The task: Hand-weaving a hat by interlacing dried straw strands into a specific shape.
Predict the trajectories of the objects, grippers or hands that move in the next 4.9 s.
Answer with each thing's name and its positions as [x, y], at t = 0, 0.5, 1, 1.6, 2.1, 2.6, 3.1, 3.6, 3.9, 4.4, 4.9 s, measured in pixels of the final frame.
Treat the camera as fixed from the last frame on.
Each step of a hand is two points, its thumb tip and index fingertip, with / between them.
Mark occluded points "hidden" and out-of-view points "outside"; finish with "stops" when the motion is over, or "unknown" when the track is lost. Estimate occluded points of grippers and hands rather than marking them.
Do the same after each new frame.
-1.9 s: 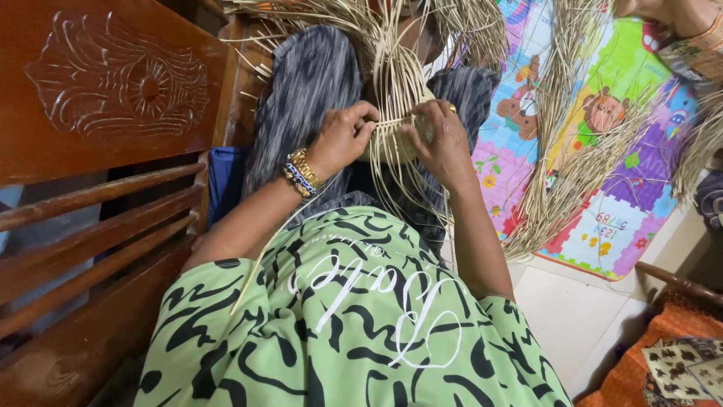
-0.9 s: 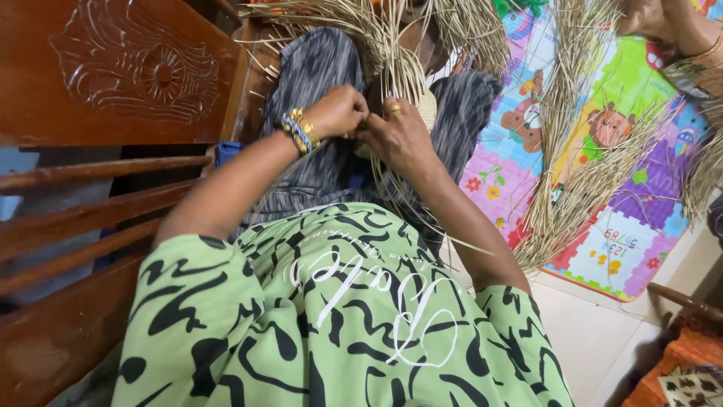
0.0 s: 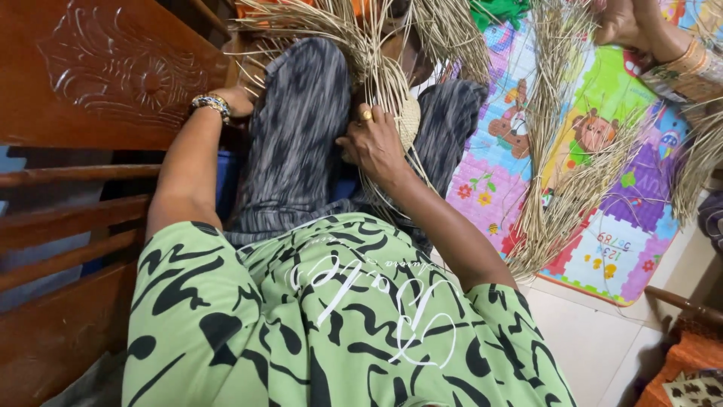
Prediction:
partly woven straw hat: [393, 122] [393, 144] [400, 143] [399, 149] stops
left hand: [250, 111]/[241, 115] [305, 72]/[312, 72] [379, 145]/[380, 136] [389, 138]/[379, 137] [412, 147]/[384, 96] [407, 147]/[398, 103] [408, 138]/[400, 121] [446, 111]/[443, 102] [393, 140]/[408, 83] [388, 142]/[386, 135] [382, 138]/[385, 131]
right hand: [334, 142]/[356, 136] [406, 177]/[433, 122] [381, 161]/[380, 145] [397, 155]/[403, 124] [432, 130]/[431, 108] [411, 140]/[411, 134] [417, 144]/[418, 135] [408, 148]/[423, 116] [397, 135]/[394, 112] [384, 157]/[387, 151] [388, 148]/[389, 141]

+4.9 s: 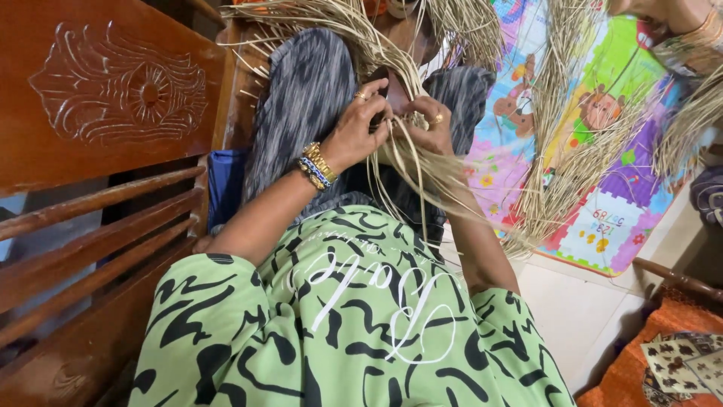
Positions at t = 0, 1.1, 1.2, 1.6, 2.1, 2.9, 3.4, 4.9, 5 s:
right hand: [389, 138]/[390, 129] [393, 137]/[397, 128] [398, 124]/[405, 122] [401, 134]/[408, 123] [399, 142]/[398, 125] [413, 135]/[404, 120] [411, 144]/[409, 137] [405, 126]/[412, 108] [407, 131]/[417, 112]

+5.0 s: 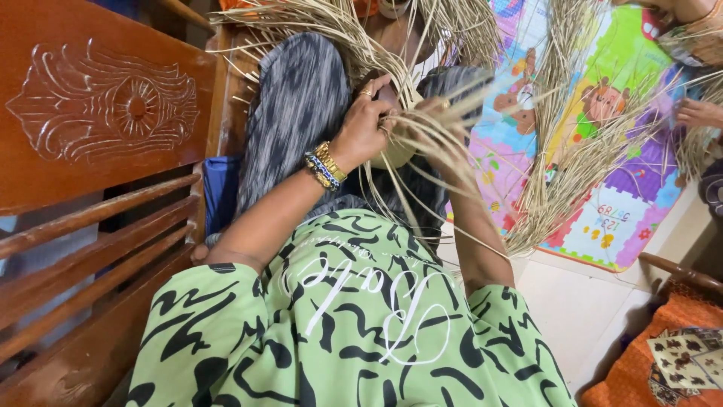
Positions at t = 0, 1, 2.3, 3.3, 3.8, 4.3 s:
left hand: [388, 123]/[392, 125] [403, 125]/[398, 123] [406, 123]/[385, 98] [398, 47]/[389, 28] [411, 121]/[405, 135] [397, 115]/[390, 126]
right hand: [404, 131]/[414, 112] [413, 122]/[416, 116] [409, 127]/[419, 116] [508, 237]/[498, 238] [466, 154]/[462, 152] [406, 151]/[403, 151]

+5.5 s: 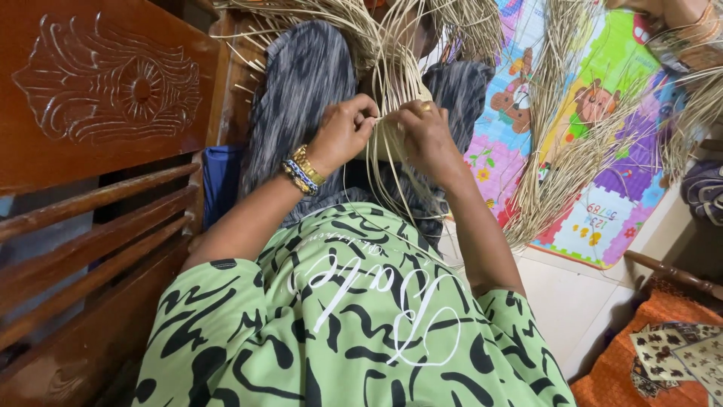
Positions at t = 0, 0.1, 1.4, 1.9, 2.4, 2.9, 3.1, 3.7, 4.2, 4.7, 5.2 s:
partly woven straw hat: [396, 129] [395, 131] [388, 126] [386, 123] [380, 124] [383, 123] [381, 121] [397, 120] stops
left hand: [374, 120]/[378, 114] [371, 122]/[379, 118] [356, 119]/[364, 107] [340, 91]/[343, 96] [223, 43]/[220, 52] [243, 104]/[233, 106] [269, 51]/[273, 65] [387, 97]/[389, 93] [381, 96]/[384, 93] [390, 74]/[381, 85] [391, 60]/[383, 65]
right hand: [405, 129]/[387, 123] [397, 120]/[382, 114] [368, 117]/[363, 118] [366, 119]/[358, 119] [359, 124]/[356, 124] [360, 134]/[349, 119] [360, 171]/[354, 145] [367, 174]/[361, 152] [367, 177]/[360, 154] [370, 179]/[364, 153] [378, 177]/[378, 153]

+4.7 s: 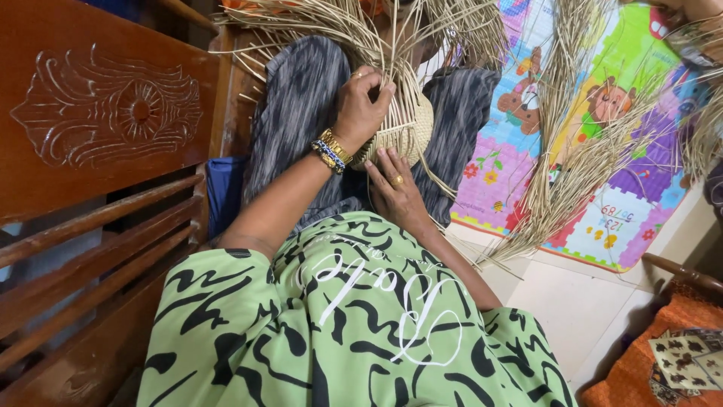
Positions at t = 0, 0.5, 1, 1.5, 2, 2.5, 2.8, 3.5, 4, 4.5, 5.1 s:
left hand: [391, 85]/[382, 96] [391, 71]/[384, 76] [411, 111]/[393, 112] [409, 105]/[407, 97] [382, 129]/[379, 97] [381, 134]/[384, 99] [383, 129]/[383, 101] [384, 130]/[381, 99] [406, 133]/[378, 80] [413, 129]/[405, 101] [455, 98]/[454, 46]
right hand: [374, 186]/[368, 161] [382, 184]/[380, 161] [402, 200]/[432, 125] [410, 136]/[415, 120] [392, 149]/[401, 110] [390, 98]/[400, 89] [389, 134]/[397, 110] [397, 107]/[405, 103] [414, 98]/[413, 98] [428, 95]/[425, 97] [409, 128]/[414, 76]

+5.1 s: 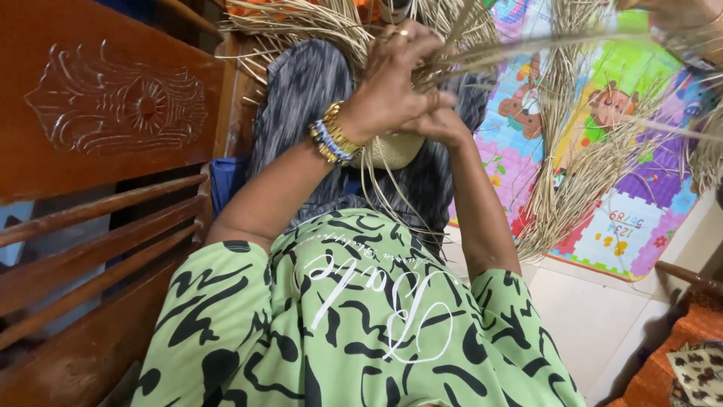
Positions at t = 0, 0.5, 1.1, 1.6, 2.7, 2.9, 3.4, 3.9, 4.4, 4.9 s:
left hand: [442, 98]/[438, 47] [372, 123]/[374, 122] [379, 122]/[382, 118] [383, 122]/[387, 116] [380, 129]/[384, 114] [384, 126]/[386, 122] [391, 123]/[391, 124] [393, 124]/[392, 120] [390, 121]/[391, 123] [402, 110]/[392, 116]
right hand: [399, 129]/[403, 78] [381, 121]/[388, 120] [386, 153]/[387, 138] [382, 158]/[384, 134] [392, 118]/[399, 111] [391, 127]/[401, 109] [396, 126]/[404, 122] [403, 134]/[409, 124] [405, 140]/[404, 125] [396, 168]/[408, 118]

